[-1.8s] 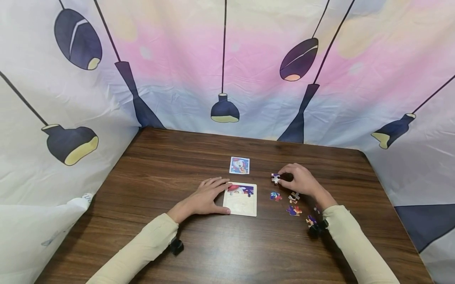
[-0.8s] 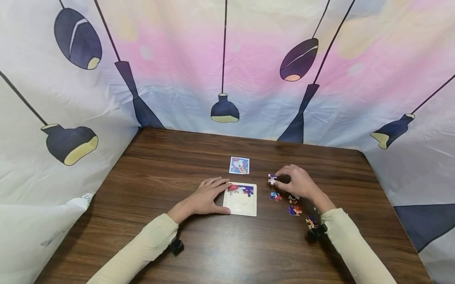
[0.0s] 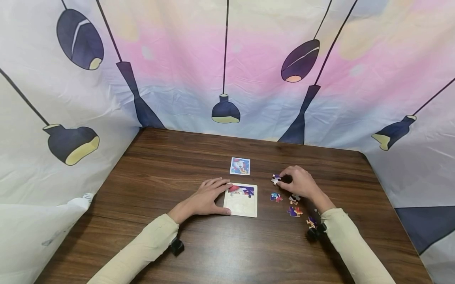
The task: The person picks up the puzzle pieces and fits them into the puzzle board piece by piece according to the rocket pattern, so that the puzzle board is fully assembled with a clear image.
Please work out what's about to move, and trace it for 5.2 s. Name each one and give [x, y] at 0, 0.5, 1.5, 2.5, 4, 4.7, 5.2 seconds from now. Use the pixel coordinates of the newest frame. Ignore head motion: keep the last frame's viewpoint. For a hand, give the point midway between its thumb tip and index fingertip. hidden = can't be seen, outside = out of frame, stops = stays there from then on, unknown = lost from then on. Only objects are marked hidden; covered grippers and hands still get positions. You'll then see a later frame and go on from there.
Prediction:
white and purple puzzle piece: [277, 180] [276, 180] [275, 181] [275, 179] [277, 181] [272, 179] [259, 183]
right hand: [274, 181] [273, 178] [272, 179] [272, 180] [273, 181] [268, 181] [255, 186]

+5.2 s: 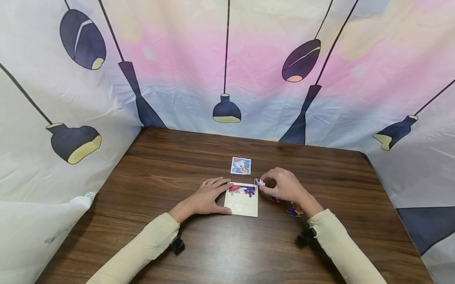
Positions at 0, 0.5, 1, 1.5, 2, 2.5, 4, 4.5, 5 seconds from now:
white and purple puzzle piece: [259, 183] [250, 187] [247, 188] [240, 191] [234, 195] stops
right hand: [255, 185] [247, 189] [243, 191] [237, 194] [230, 197] [228, 198] [237, 190] [264, 185] [289, 187]

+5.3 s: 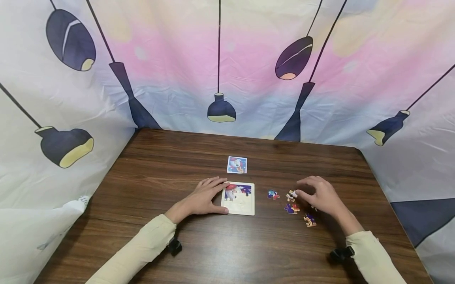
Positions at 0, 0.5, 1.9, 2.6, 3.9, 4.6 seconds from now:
white and orange puzzle piece: [291, 196] [292, 195] [291, 193] [284, 186] [246, 193] [239, 195]
right hand: [291, 189] [290, 197] [289, 195] [281, 189] [241, 194] [235, 198]

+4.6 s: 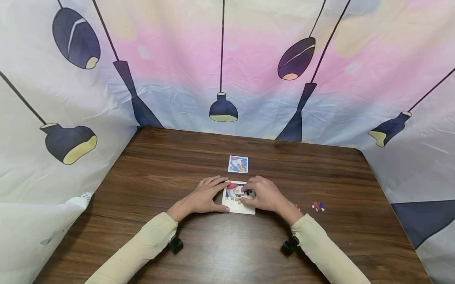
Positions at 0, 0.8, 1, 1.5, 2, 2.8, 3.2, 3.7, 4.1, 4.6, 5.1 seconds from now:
right hand: [236, 197] [233, 197] [233, 198] [231, 198] [233, 195] [271, 186] [293, 189] [312, 195] [318, 201] [318, 205] [316, 206]

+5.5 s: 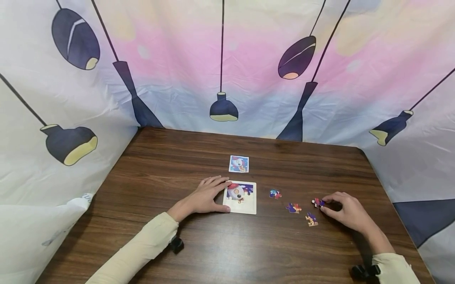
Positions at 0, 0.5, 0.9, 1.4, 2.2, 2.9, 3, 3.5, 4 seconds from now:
red and purple puzzle piece: [318, 203] [309, 195] [296, 189] [275, 188] [250, 193] stops
right hand: [317, 205] [308, 199] [294, 192] [272, 191] [247, 197] [244, 197] [242, 197] [239, 198] [239, 198]

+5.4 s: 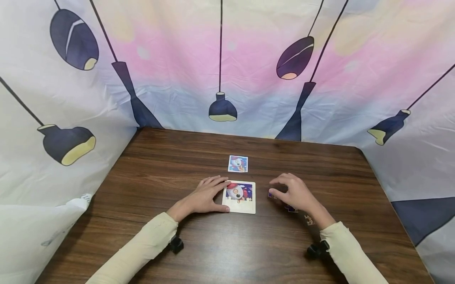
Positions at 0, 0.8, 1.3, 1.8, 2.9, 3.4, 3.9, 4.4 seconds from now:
blue and red puzzle piece: [271, 195] [274, 193] [273, 191] [271, 192] [272, 193] [272, 192] [261, 192] [243, 197]
right hand: [264, 189] [271, 195] [269, 191] [266, 194] [267, 195] [268, 195] [256, 195] [239, 199]

